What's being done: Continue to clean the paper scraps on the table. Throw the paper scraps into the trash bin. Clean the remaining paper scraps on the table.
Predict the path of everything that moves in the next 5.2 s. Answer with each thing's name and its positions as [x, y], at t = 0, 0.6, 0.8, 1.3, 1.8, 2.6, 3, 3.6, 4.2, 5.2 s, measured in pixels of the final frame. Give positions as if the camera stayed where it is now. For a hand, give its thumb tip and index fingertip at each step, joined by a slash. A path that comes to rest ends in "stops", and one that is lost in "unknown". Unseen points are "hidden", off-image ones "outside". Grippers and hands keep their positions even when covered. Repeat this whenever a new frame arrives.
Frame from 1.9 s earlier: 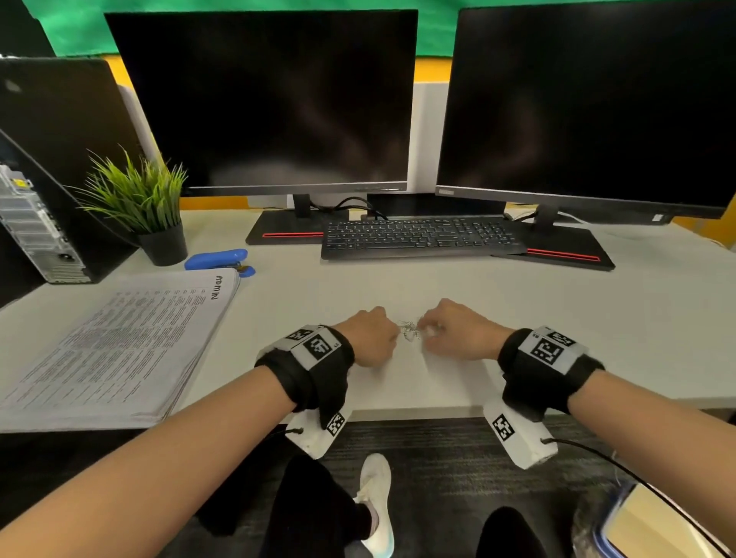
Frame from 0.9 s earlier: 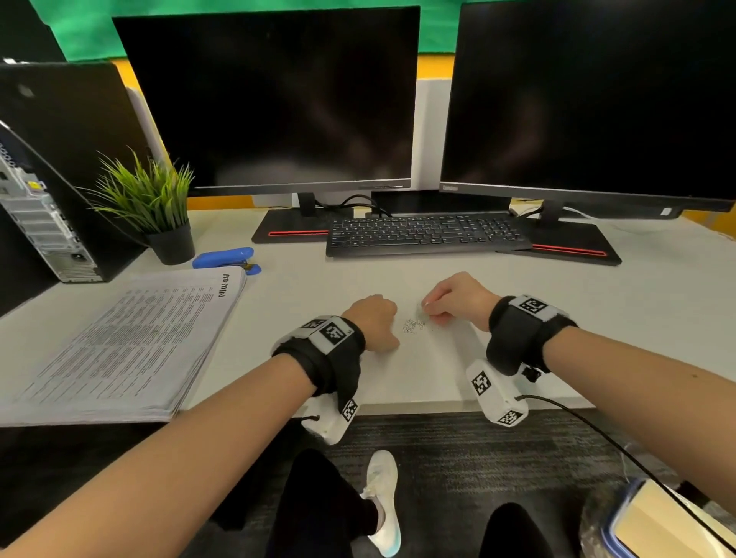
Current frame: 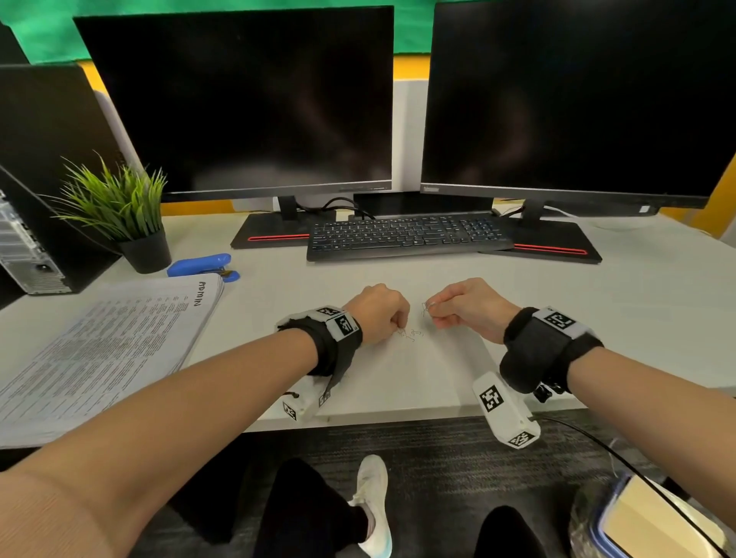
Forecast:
beige swing lid of trash bin: [660, 523] [660, 523] [660, 523] [660, 523] [660, 523] [668, 524] [668, 524] [677, 521] [659, 525] [659, 525]
left hand: [391, 319]/[402, 325] [388, 313]/[400, 311] [385, 296]/[394, 289] [492, 286]/[492, 270] outside [643, 525]/[654, 537] [637, 521]/[653, 539] [651, 518]/[658, 528] outside [385, 333]/[394, 332]
right hand: [431, 315]/[430, 310] [430, 312]/[429, 308] [431, 311]/[429, 305] [529, 288]/[526, 280] outside [672, 557]/[660, 550] outside/[655, 548] [669, 552]/[652, 533] outside [431, 319]/[418, 316]

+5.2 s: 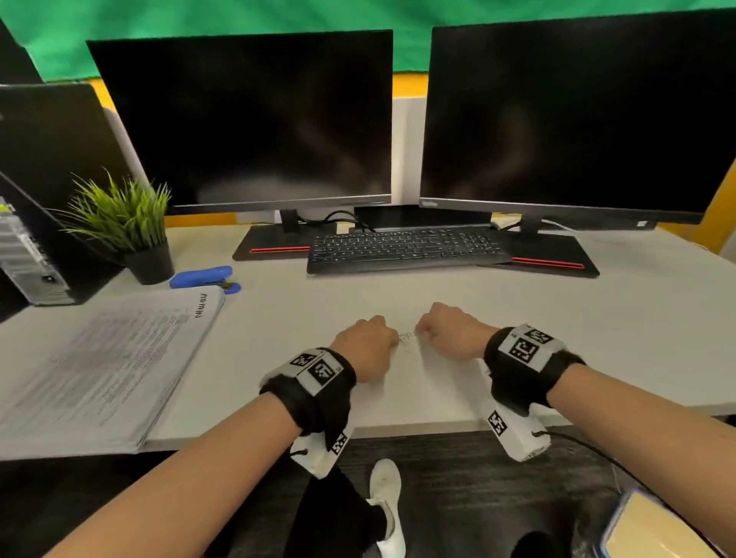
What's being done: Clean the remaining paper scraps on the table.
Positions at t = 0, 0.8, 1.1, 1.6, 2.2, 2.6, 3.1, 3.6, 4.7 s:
left hand: [383, 347]/[392, 345] [354, 328]/[368, 337] [347, 330]/[362, 336] [291, 327]/[305, 322] [397, 347]/[401, 341] [411, 348]/[430, 340] [407, 340]/[417, 346] [403, 336]/[413, 343] outside
right hand: [429, 333]/[416, 329] [399, 341]/[395, 343] [399, 342]/[397, 337] [416, 328]/[419, 336] [439, 311]/[438, 308] [453, 304]/[452, 302] [463, 312]/[463, 308] [464, 314]/[464, 311] outside

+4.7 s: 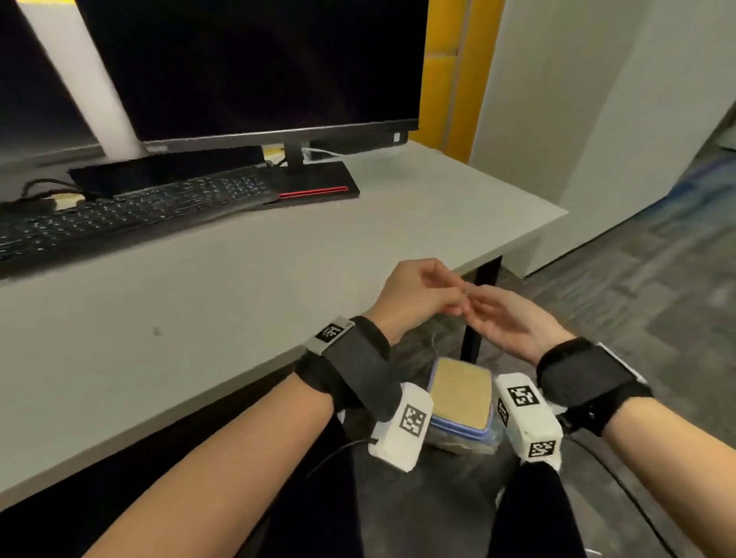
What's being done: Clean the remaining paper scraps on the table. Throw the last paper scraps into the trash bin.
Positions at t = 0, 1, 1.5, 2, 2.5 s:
left hand: [463, 302]/[464, 293] [450, 393]/[455, 395] [447, 396]/[457, 394] [490, 349]/[491, 357] [352, 255]/[364, 255]
right hand: [466, 287]/[460, 283] [467, 405]/[465, 404] [470, 405]/[465, 403] [511, 350]/[517, 339] [371, 235]/[358, 233]

